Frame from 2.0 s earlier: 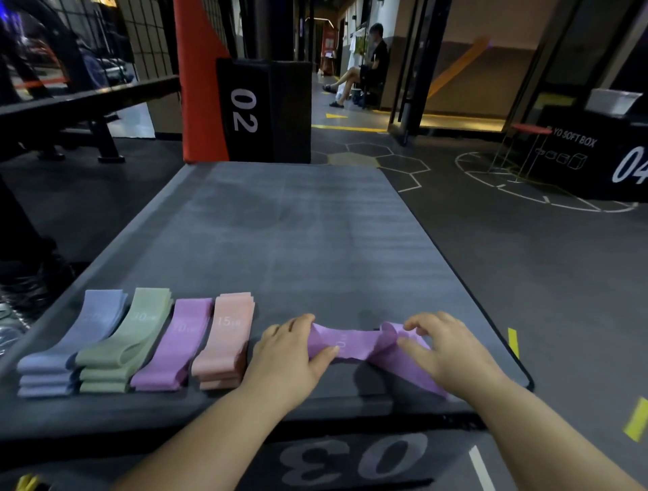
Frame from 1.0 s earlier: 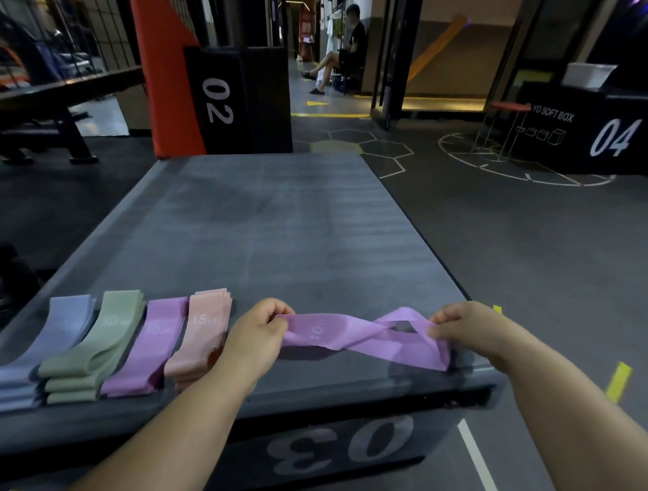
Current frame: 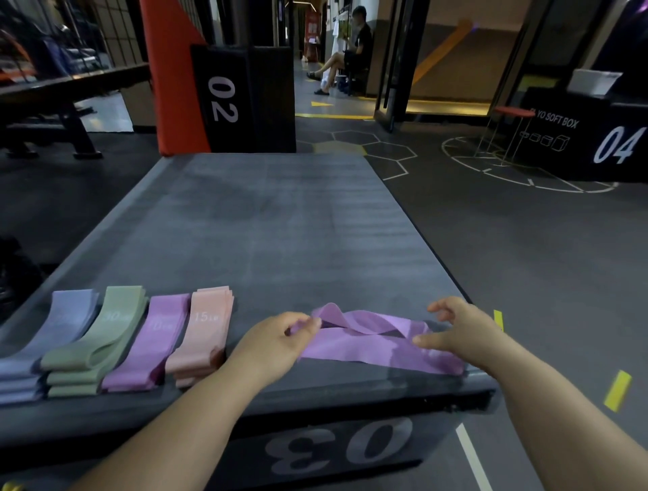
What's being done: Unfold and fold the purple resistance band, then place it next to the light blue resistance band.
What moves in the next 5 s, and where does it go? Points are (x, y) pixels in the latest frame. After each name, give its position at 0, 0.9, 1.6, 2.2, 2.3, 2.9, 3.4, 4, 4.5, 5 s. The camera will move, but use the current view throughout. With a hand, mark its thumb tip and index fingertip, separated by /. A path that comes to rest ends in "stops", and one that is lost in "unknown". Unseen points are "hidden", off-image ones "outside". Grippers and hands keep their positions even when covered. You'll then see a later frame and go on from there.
left hand: (315, 317)/(316, 324) (304, 351)/(312, 322) (311, 358)/(312, 323) (298, 321)/(286, 326) (287, 319)/(286, 318) (277, 337)/(288, 303) (276, 338)/(296, 300) (291, 329)/(273, 317) (268, 327)/(270, 311) (267, 321)/(269, 325)
right hand: (410, 342)/(427, 312) (435, 343)/(438, 338) (452, 310)/(450, 315) (468, 302)/(462, 307) (469, 304)/(466, 310) (453, 327)/(448, 337) (441, 337)/(460, 347) (448, 355)/(454, 346) (446, 363)/(461, 344) (441, 362)/(460, 343)

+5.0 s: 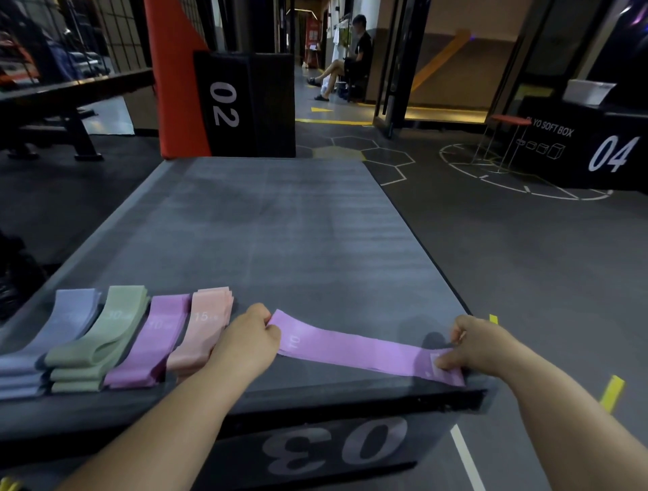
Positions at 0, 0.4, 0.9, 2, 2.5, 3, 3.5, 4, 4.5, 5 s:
purple resistance band: (362, 352) (366, 354) (365, 340) (356, 334) (357, 341) (408, 339) (342, 332) (350, 331) (347, 337) (345, 349)
left hand: (266, 321)/(268, 325) (274, 323)/(278, 324) (269, 323)/(277, 324) (266, 327)/(272, 315) (287, 331)/(284, 288) (330, 339)/(326, 286) (329, 350)/(327, 288) (321, 341)/(319, 293) (313, 345)/(311, 301) (314, 353)/(311, 321)
right hand: (435, 362)/(454, 344) (436, 367)/(450, 353) (444, 339)/(453, 340) (452, 340)/(443, 323) (417, 328)/(413, 325) (330, 327)/(333, 321) (342, 329)/(345, 306) (363, 323)/(357, 313) (380, 331)/(380, 321) (386, 346)/(388, 337)

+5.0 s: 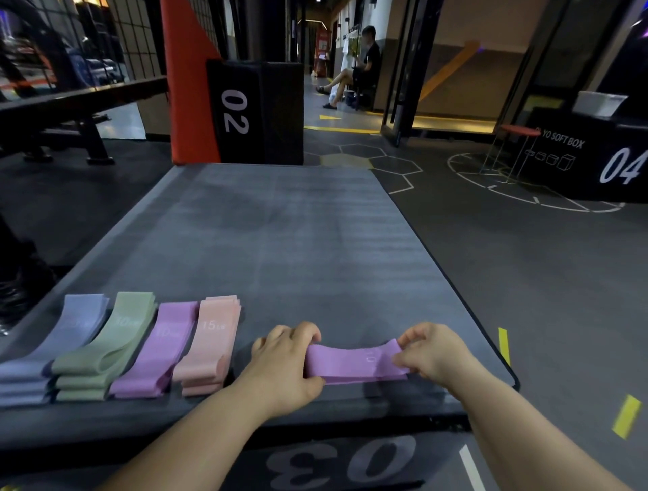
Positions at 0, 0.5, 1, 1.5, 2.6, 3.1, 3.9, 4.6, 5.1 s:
purple resistance band: (354, 363) (355, 365) (354, 365) (353, 365) (353, 367) (350, 353) (170, 325) (144, 347) (133, 352)
left hand: (323, 367)/(320, 334) (319, 351)/(321, 344) (330, 359)/(343, 331) (326, 363)/(335, 330) (311, 348)/(313, 331) (301, 351)/(305, 349) (140, 360)/(130, 363) (121, 366)/(115, 365) (134, 365)/(114, 373)
right hand: (397, 362)/(399, 352) (394, 362)/(401, 344) (369, 356)/(367, 326) (379, 376)/(373, 327) (394, 364)/(406, 369) (394, 342)/(394, 335) (211, 281)/(213, 273) (178, 301)/(173, 292) (152, 347)/(161, 305)

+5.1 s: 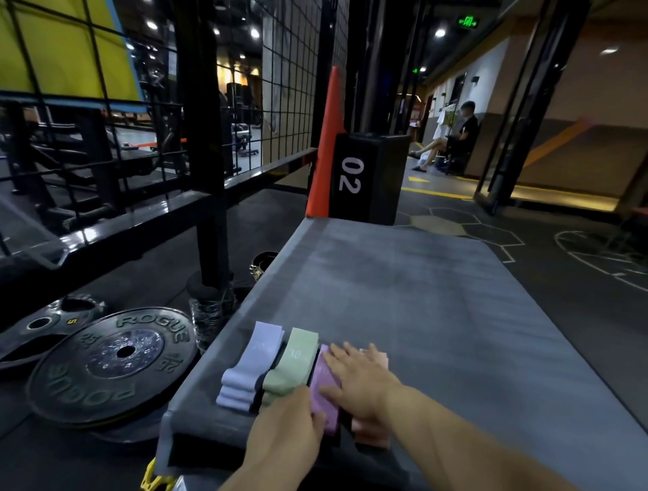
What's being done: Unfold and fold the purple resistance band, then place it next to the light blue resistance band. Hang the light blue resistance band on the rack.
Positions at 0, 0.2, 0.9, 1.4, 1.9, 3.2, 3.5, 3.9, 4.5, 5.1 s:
light blue resistance band: (253, 357) (253, 357) (253, 357) (253, 357) (256, 355) (206, 339) (132, 313) (112, 254) (42, 211) (66, 234)
left hand: (326, 400)/(311, 403) (330, 402)/(316, 400) (322, 403)/(311, 401) (238, 369)/(224, 359) (226, 369)/(229, 367) (185, 271)/(209, 301) (115, 304)/(98, 292) (35, 287)/outside outside outside
right hand: (322, 385)/(325, 346) (321, 383)/(326, 346) (321, 383)/(326, 347) (306, 345)/(304, 342) (268, 371)/(252, 360) (178, 317)/(206, 283) (121, 301)/(148, 279) (95, 288)/(89, 252) (32, 215)/(7, 199) (7, 218)/(5, 214)

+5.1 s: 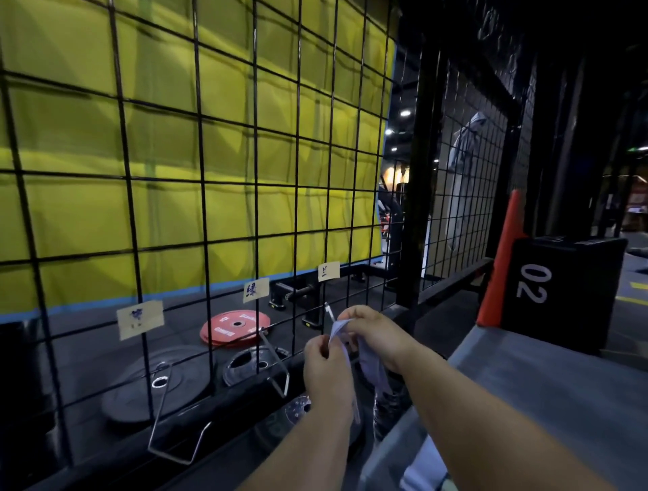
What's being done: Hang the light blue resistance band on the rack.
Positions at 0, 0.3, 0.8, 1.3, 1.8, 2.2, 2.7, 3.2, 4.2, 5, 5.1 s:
light blue resistance band: (349, 336) (359, 363) (355, 367) (353, 378) (359, 388) (357, 392) (356, 393) (356, 390) (352, 397) stops
left hand: (334, 334)/(337, 337) (345, 340)/(344, 332) (342, 339)/(337, 319) (343, 348)/(339, 323) (356, 355)/(346, 331) (349, 363)/(344, 336) (350, 354)/(354, 341) (338, 333)/(345, 339) (338, 337)/(340, 337) (344, 399)/(339, 407) (342, 399)/(338, 407)
right hand: (338, 329)/(337, 326) (345, 331)/(344, 339) (346, 340)/(342, 344) (341, 332)/(335, 351) (357, 361)/(341, 371) (346, 351)/(335, 373) (352, 355)/(342, 362) (345, 354)/(339, 365) (347, 361)/(346, 382) (353, 402)/(348, 415) (354, 406)/(352, 420)

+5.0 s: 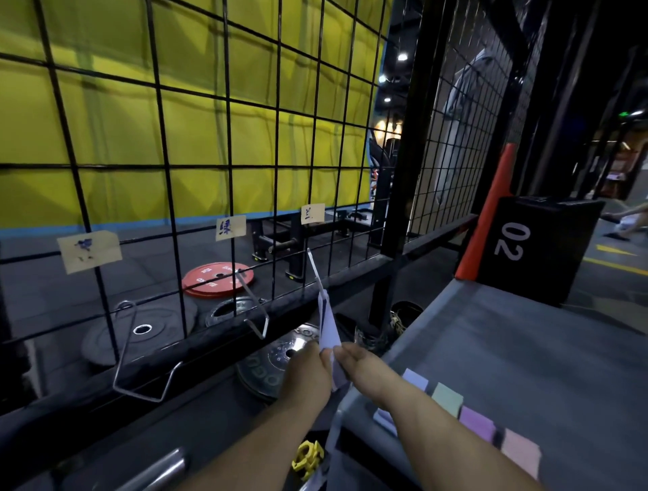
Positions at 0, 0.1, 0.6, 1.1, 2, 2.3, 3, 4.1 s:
light blue resistance band: (329, 336) (330, 336) (326, 347) (316, 350) (317, 328) stops
light blue resistance band: (407, 387) (407, 387) (407, 387) (407, 387) (390, 403) (393, 362) (370, 334) (320, 276)
left hand: (325, 342)/(319, 349) (323, 341)/(319, 349) (327, 362)/(323, 373) (327, 372)/(320, 388) (368, 406)/(363, 407) (384, 374)/(380, 359) (376, 347)/(362, 330) (308, 290)/(306, 299)
right hand: (333, 345)/(328, 356) (335, 348)/(332, 361) (336, 363)/(339, 376) (348, 365)/(349, 381) (397, 379)/(394, 378) (403, 347)/(404, 352) (374, 313)/(384, 325) (328, 273)/(324, 269)

